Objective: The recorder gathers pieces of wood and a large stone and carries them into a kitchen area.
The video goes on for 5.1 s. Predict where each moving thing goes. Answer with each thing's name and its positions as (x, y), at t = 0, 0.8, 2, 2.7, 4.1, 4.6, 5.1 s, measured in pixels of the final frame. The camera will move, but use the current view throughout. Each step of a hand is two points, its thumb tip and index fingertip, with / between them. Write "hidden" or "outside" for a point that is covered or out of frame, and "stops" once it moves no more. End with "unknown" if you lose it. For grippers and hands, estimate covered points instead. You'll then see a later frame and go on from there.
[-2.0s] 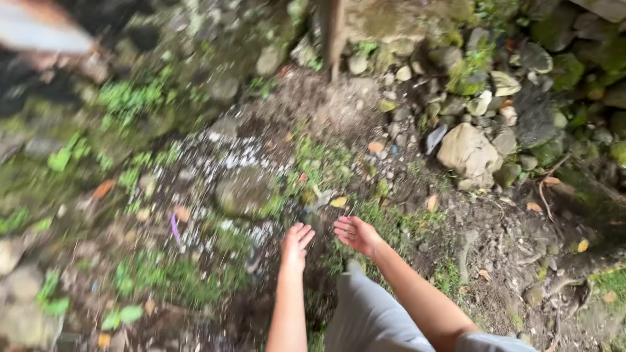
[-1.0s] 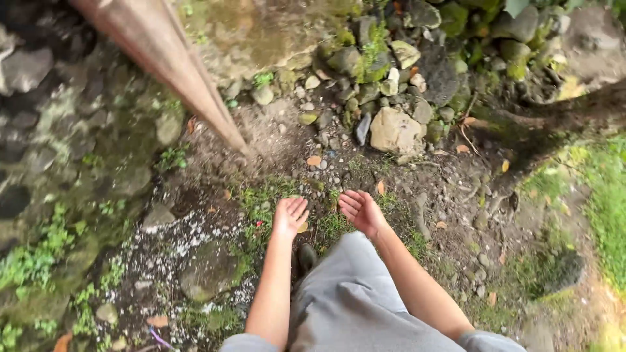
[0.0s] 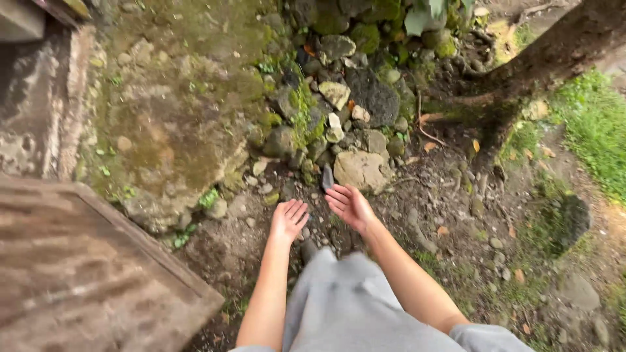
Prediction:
left hand: (286, 202)/(293, 201) (193, 44)/(200, 42) outside outside outside outside outside
right hand: (348, 185)/(333, 185) outside outside outside outside outside outside

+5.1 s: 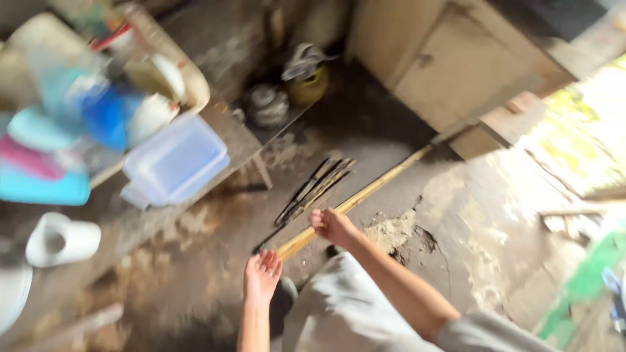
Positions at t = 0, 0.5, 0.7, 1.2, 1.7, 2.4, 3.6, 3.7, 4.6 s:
bundle of old wood pieces and a long bamboo pole: (318, 193) (318, 193) (318, 193) (318, 193) (318, 193) (323, 195) (327, 197) (327, 196) (335, 204)
left hand: (256, 255)/(263, 252) (285, 230)/(290, 230) (288, 223)/(293, 224) (300, 209)/(303, 211) (317, 202)/(302, 188) (323, 201)/(312, 180) (321, 199)/(315, 185) (322, 198)/(316, 184) (329, 208)/(327, 188)
right hand: (320, 211)/(312, 212) (341, 224)/(334, 221) (344, 214)/(336, 212) (350, 208)/(342, 208) (351, 205)/(349, 206) (344, 195)/(353, 199) (329, 192)/(324, 194) (330, 190)/(326, 193) (336, 198)/(330, 197)

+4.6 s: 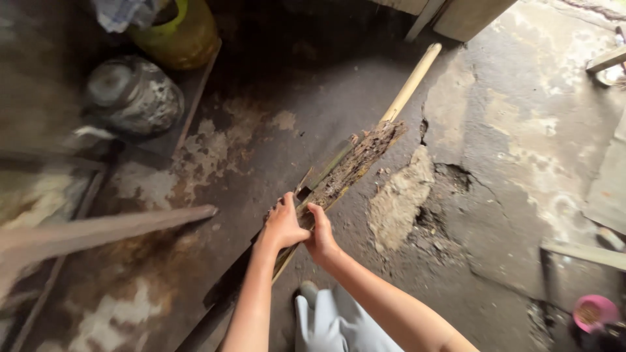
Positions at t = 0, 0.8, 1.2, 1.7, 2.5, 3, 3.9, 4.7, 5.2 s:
bundle of old wood pieces and a long bamboo pole: (318, 196) (399, 276) (414, 305) (377, 328) outside outside outside outside outside
left hand: (307, 232)/(289, 196) (393, 337)/(354, 257) (390, 347)/(364, 262) outside/(341, 278) outside outside outside outside outside
right hand: (312, 206)/(302, 207) (398, 279)/(371, 269) (419, 295)/(382, 275) (380, 308)/(345, 293) outside outside outside outside outside

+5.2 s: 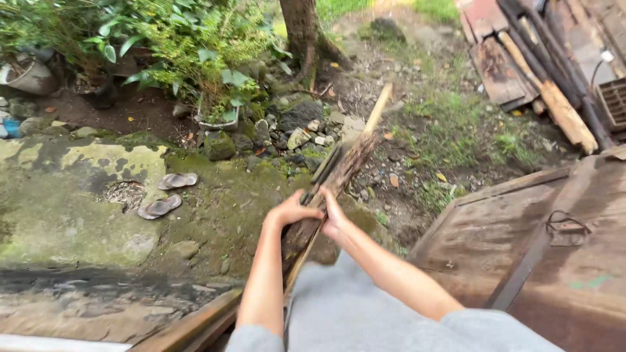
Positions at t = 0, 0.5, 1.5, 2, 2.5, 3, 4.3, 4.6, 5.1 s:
bundle of old wood pieces and a long bamboo pole: (321, 196) (372, 140) (374, 69) (392, 46) (430, 69) (448, 49) (554, 61) (573, 57) (616, 58)
left hand: (319, 214)/(305, 193) (380, 144)/(373, 122) (377, 70)/(404, 65) (388, 42)/(408, 47) (423, 64)/(439, 69) (441, 45)/(455, 51) (545, 55)/(561, 59) (569, 50)/(587, 55) (611, 53)/outside
right hand: (320, 185)/(306, 192) (394, 121)/(375, 126) (405, 68)/(398, 71) (413, 43)/(404, 46) (445, 66)/(437, 63) (459, 47)/(453, 48) (562, 58)/(555, 60) (585, 57)/(578, 59) outside/(624, 60)

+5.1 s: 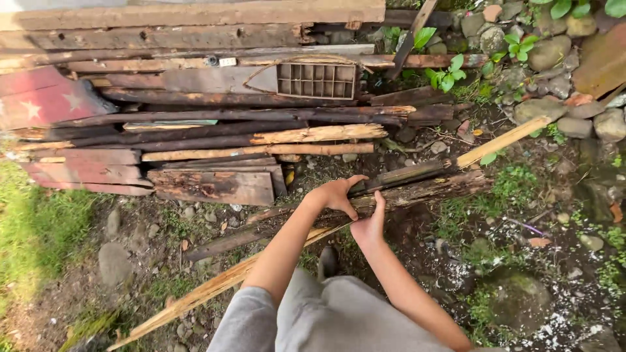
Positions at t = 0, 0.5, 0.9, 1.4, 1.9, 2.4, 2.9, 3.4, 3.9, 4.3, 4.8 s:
bundle of old wood pieces and a long bamboo pole: (357, 198) (371, 121) (376, 72) (392, 28) (390, 24) (384, 42) (389, 49) (389, 49) (389, 49) (389, 49) hidden
left hand: (353, 219)/(368, 176) (366, 136)/(387, 104) (374, 81)/(399, 54) (387, 37)/(400, 7) (386, 30)/(394, 8) (378, 47)/(382, 36) (379, 53)/(375, 39) (384, 67)/(383, 79) (409, 86)/(409, 100) (450, 140)/(444, 153) (525, 322)/(516, 332)
right hand: (379, 191)/(362, 184) (394, 111)/(381, 112) (404, 61)/(393, 67) (412, 20)/(400, 33) (404, 15)/(395, 22) (393, 35)/(384, 48) (397, 52)/(392, 60) (422, 74)/(414, 75) (435, 138)/(430, 134) (471, 206)/(469, 197) outside

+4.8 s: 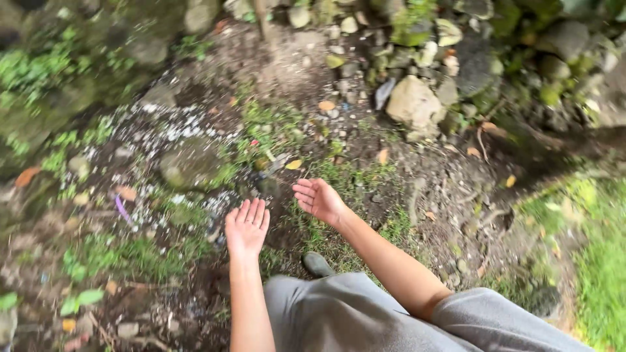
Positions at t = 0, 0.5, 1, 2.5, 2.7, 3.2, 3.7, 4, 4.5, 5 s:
large flat pale mossy stone: (448, 32) (448, 32) (448, 32) (448, 32) (448, 32) (446, 31) (451, 25) (475, 12) outside outside
left hand: (236, 208)/(248, 202) (311, 140)/(320, 141) (363, 46)/(370, 53) outside outside (440, 8)/(438, 15) (441, 8)/(438, 14) (446, 7)/(441, 16) outside outside
right hand: (312, 181)/(300, 182) (371, 139)/(358, 136) (428, 63)/(413, 61) outside (497, 2)/(486, 7) (453, 31)/(455, 46) (453, 23)/(458, 35) (481, 14)/(478, 23) outside outside

